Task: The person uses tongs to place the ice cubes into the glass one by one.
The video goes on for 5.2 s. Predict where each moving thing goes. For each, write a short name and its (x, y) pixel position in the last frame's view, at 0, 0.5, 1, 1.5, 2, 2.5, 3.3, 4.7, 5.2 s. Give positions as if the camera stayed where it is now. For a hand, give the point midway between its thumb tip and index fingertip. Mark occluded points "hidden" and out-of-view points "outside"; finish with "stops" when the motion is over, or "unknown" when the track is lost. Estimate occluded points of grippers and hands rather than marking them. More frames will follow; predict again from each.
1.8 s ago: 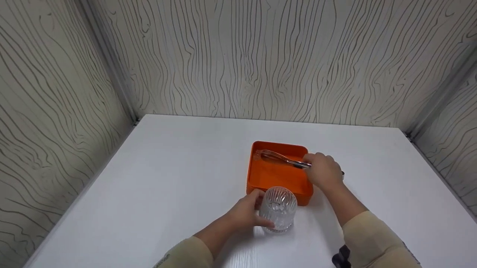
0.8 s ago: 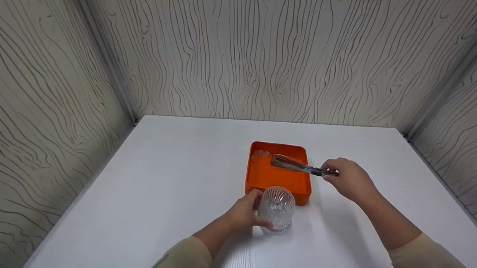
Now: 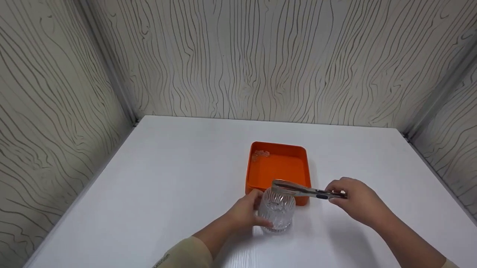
metal tongs: (312, 193) (311, 195) (310, 193) (306, 185) (300, 171) (294, 166) (287, 165) (285, 165) (293, 170)
right hand: (332, 205) (331, 206) (329, 205) (325, 197) (317, 184) (307, 178) (297, 174) (296, 172) (304, 178)

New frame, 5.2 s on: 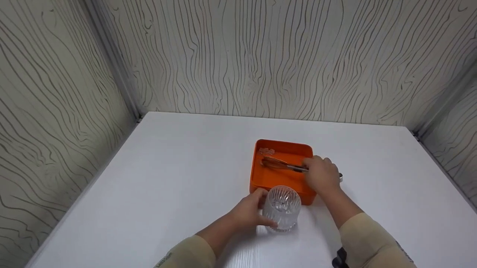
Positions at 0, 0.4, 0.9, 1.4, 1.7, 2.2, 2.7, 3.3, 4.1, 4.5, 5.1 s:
metal tongs: (299, 169) (296, 170) (293, 169) (298, 168) (303, 165) (310, 163) (311, 168) (317, 186) (320, 196) (321, 192) (314, 172)
clear ice cube: hidden hidden (260, 161) (262, 160) (267, 157) (272, 153) (275, 159) (279, 179) hidden hidden hidden
right hand: (310, 177) (307, 178) (304, 178) (308, 178) (315, 176) (322, 174) (330, 180) (338, 198) (341, 208) (342, 204) (333, 186)

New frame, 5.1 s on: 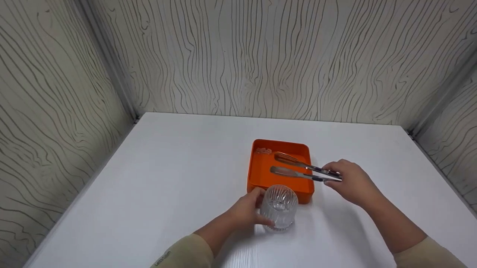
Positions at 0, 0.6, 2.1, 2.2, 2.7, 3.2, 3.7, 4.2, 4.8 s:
metal tongs: (310, 171) (304, 162) (296, 159) (296, 159) (292, 160) (292, 162) (296, 164) (300, 162) (306, 164)
right hand: (329, 185) (318, 172) (308, 167) (308, 167) (303, 167) (304, 170) (306, 171) (311, 172) (318, 176)

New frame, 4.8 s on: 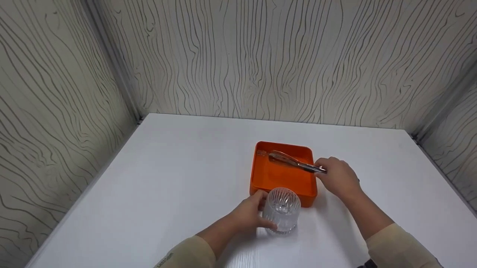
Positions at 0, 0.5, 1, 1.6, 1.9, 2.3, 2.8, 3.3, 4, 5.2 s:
metal tongs: (309, 167) (313, 173) (320, 189) (320, 203) (321, 200) (320, 191) (312, 176) (303, 165) (296, 160) (290, 163)
clear ice cube: (272, 156) (279, 162) (283, 179) (283, 196) hidden hidden hidden hidden hidden hidden
right hand: (321, 179) (332, 186) (341, 202) (342, 216) (342, 214) (340, 205) (330, 189) (318, 177) (307, 171) (301, 171)

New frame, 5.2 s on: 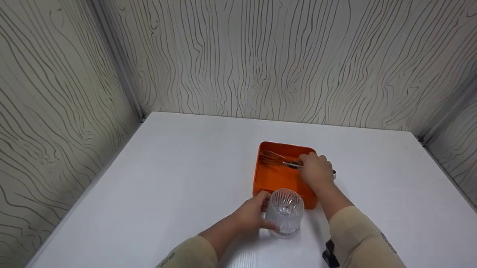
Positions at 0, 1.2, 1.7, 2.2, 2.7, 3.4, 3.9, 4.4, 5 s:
metal tongs: (294, 165) (301, 166) (305, 168) (309, 174) (318, 183) (327, 197) (329, 197) (328, 195) (322, 181)
clear ice cube: (264, 156) (266, 157) (269, 159) (274, 165) (281, 177) (290, 193) hidden hidden hidden
right hand: (305, 172) (312, 175) (319, 179) (328, 187) (340, 197) (352, 209) (353, 210) (351, 207) (344, 194)

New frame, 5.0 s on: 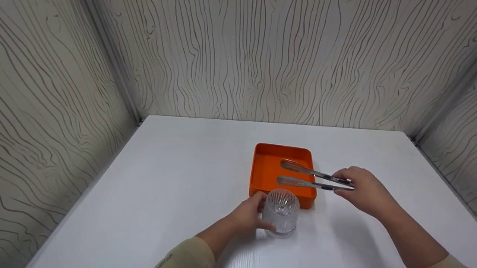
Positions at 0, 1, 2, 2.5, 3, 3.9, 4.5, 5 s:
metal tongs: (317, 180) (299, 165) (291, 161) (290, 162) (291, 168) (291, 172) (299, 170) (309, 168)
clear ice cube: hidden hidden hidden hidden hidden (257, 170) (261, 165) (270, 161)
right hand: (338, 193) (311, 174) (301, 170) (301, 170) (302, 175) (301, 181) (309, 179) (321, 179)

